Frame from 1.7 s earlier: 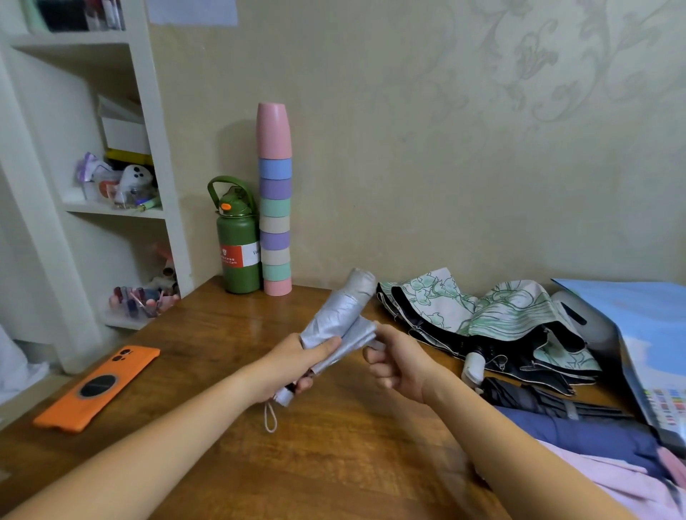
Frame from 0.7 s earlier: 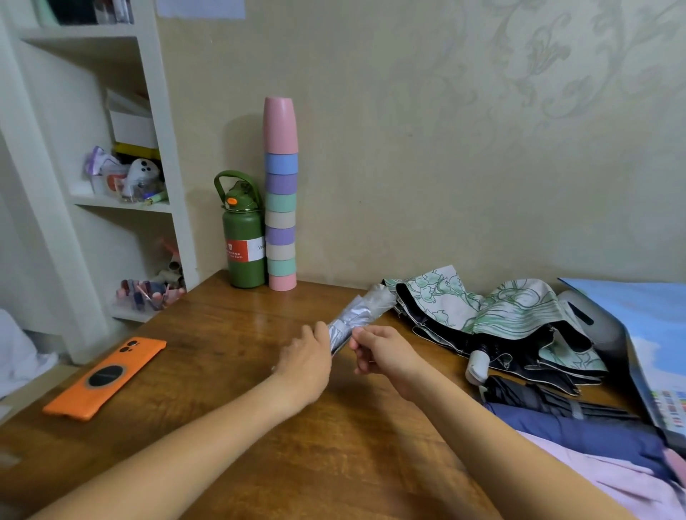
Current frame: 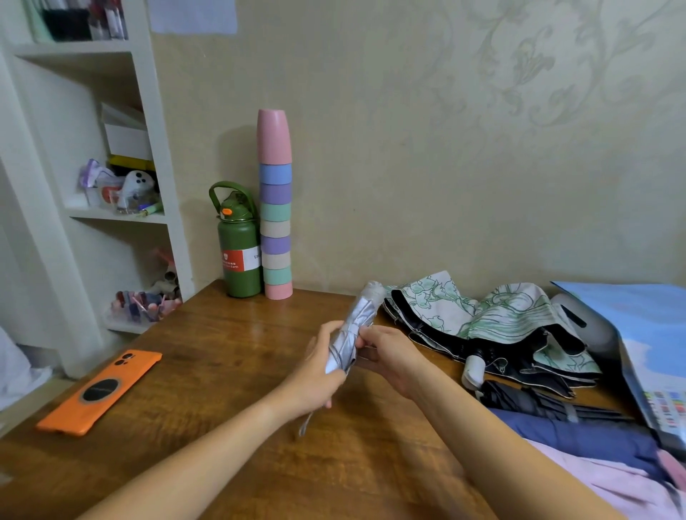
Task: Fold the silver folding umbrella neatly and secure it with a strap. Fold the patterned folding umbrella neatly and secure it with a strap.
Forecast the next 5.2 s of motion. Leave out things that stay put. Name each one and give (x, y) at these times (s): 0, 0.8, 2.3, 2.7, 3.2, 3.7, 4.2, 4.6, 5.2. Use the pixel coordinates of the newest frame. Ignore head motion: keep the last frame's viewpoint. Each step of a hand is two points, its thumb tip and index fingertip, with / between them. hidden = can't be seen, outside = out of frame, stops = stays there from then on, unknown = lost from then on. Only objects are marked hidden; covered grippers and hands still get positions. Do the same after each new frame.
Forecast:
silver folding umbrella: (346, 341) (359, 340) (359, 367) (357, 372) (391, 377) (568, 415) (575, 413) (572, 404) (574, 406)
left hand: (341, 372)/(350, 323) (332, 372)/(359, 326) (323, 378)/(342, 361) (342, 383)/(336, 368) (376, 392)/(370, 367) (544, 433)/(522, 376) (549, 495)/(526, 379) (478, 358)/(486, 355) (485, 364)/(476, 326)
right hand: (359, 332)/(360, 344) (370, 347)/(361, 357) (351, 396)/(367, 367) (358, 388)/(370, 363) (398, 386)/(406, 370) (542, 425)/(562, 397) (545, 409)/(547, 398) (519, 363)/(523, 378) (512, 354)/(515, 368)

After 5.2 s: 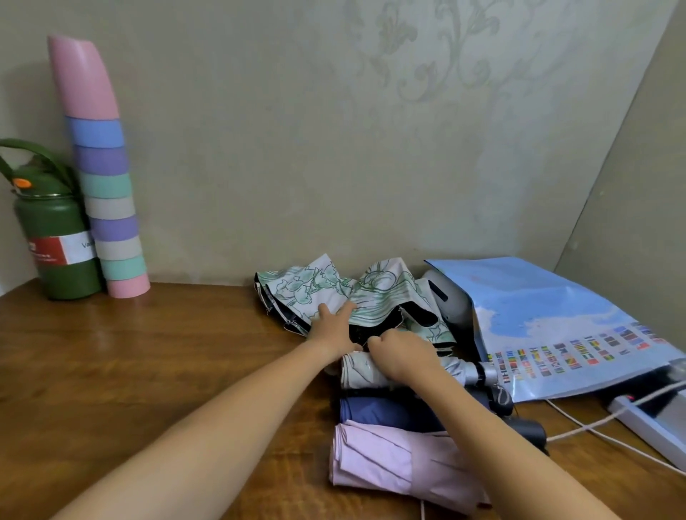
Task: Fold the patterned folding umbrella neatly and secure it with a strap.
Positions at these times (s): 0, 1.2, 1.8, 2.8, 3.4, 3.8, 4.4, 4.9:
green and white patterned folding umbrella: (354, 300) (191, 313) (154, 330) (126, 343) (123, 372) (137, 382) (132, 378) (140, 372)
left hand: (360, 348)/(354, 308) (109, 356)/(121, 281) (65, 352)/(57, 297) (74, 379)/(94, 325) (48, 385)/(76, 334) (41, 387)/(78, 351) (14, 362)/(30, 321) (132, 403)/(165, 365)
right hand: (379, 336)/(385, 349) (291, 279)/(267, 306) (247, 276)/(209, 320) (200, 341)/(215, 350) (149, 437)/(150, 439) (199, 408)/(188, 406) (159, 372)/(156, 343) (185, 371)/(176, 341)

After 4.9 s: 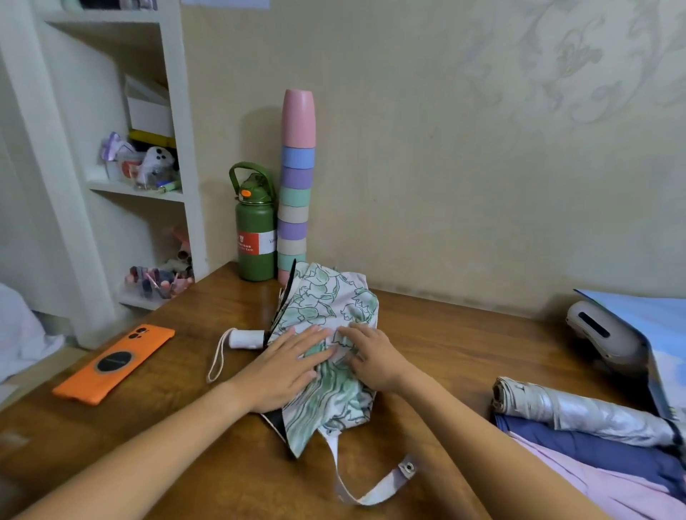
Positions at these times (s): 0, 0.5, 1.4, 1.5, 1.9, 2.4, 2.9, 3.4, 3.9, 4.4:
green and white patterned folding umbrella: (322, 345) (326, 330) (326, 322) (327, 321) (329, 325) (329, 322) (329, 322) (327, 322) (325, 333) (325, 334)
left hand: (316, 368)/(336, 344) (319, 353)/(337, 330) (304, 363)/(327, 335) (306, 369)/(331, 341) (308, 378)/(332, 350) (289, 355)/(313, 337) (276, 348)/(288, 416) (280, 321)/(290, 334) (284, 351)/(277, 340) (283, 340)/(307, 381)
right hand: (350, 352)/(341, 326) (368, 368)/(363, 377) (376, 367)/(378, 377) (378, 365)/(381, 369) (360, 376)/(361, 374) (364, 376)/(368, 353) (373, 365)/(377, 364) (370, 369)/(361, 366) (380, 364)/(382, 377) (361, 373)/(367, 381)

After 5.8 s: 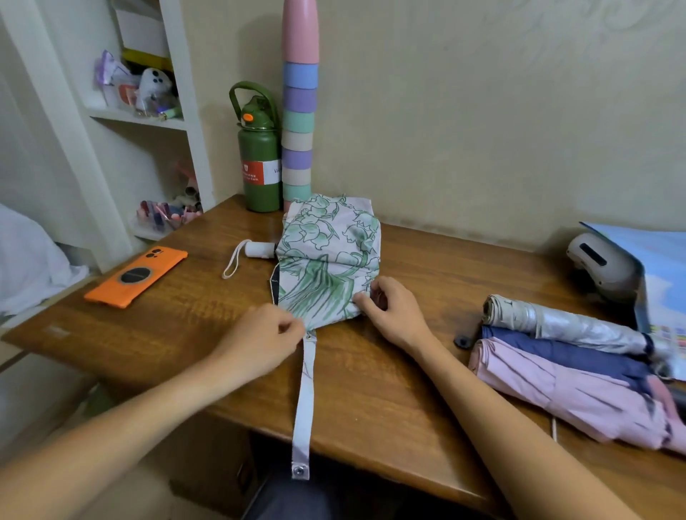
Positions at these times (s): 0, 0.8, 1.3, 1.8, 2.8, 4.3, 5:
left hand: (299, 317)/(287, 348) (322, 291)/(324, 265) (313, 289)/(317, 261) (337, 290)/(343, 262) (321, 306)/(344, 278) (280, 276)/(286, 265) (310, 287)/(322, 279)
right hand: (357, 294)/(374, 302) (351, 310)/(365, 306) (360, 308)/(368, 295) (371, 279)/(369, 270) (359, 295)/(368, 278) (355, 303)/(341, 302) (318, 319)/(307, 308)

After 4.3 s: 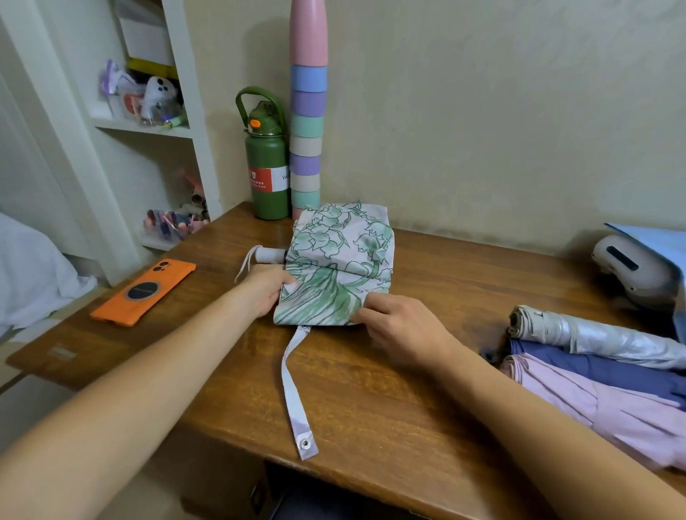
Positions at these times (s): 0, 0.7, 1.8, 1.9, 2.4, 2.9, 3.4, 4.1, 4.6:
left hand: (291, 288)/(297, 276) (323, 300)/(335, 291) (333, 301)/(340, 276) (338, 303)/(340, 276) (352, 318)/(339, 283) (343, 314)/(349, 289) (283, 248)/(301, 257) (347, 291)/(356, 276) (358, 310)/(368, 283)
right hand: (372, 317)/(357, 317) (334, 335)/(321, 324) (332, 315)/(332, 292) (350, 293)/(345, 287) (358, 278)/(362, 263) (371, 318)/(365, 303) (367, 315)/(351, 300) (366, 308)/(365, 282) (369, 300)/(368, 300)

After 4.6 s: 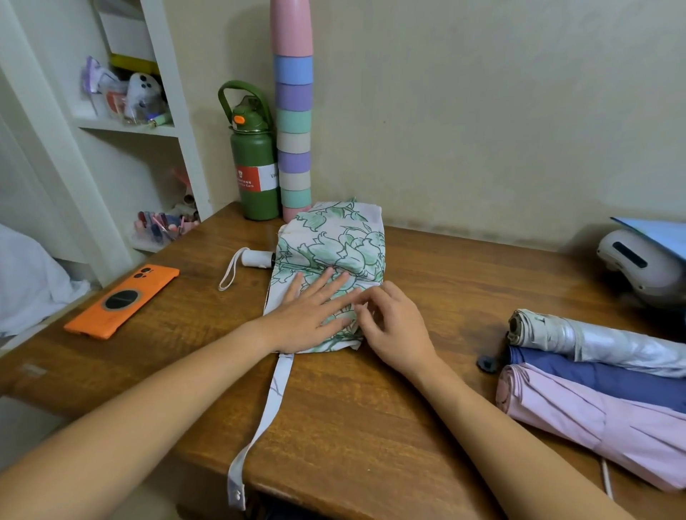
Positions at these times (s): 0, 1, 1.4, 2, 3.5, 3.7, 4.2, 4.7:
left hand: (348, 317)/(359, 286) (340, 297)/(344, 272) (232, 233)/(281, 268) (292, 277)/(270, 262) (324, 302)/(342, 277) (319, 321)/(337, 283) (327, 330)/(337, 286) (265, 228)/(288, 260)
right hand: (359, 306)/(358, 305) (361, 246)/(366, 250) (340, 272)/(348, 248) (365, 285)/(361, 277) (312, 340)/(317, 338) (316, 320)/(315, 325) (361, 238)/(379, 233) (354, 312)/(363, 301)

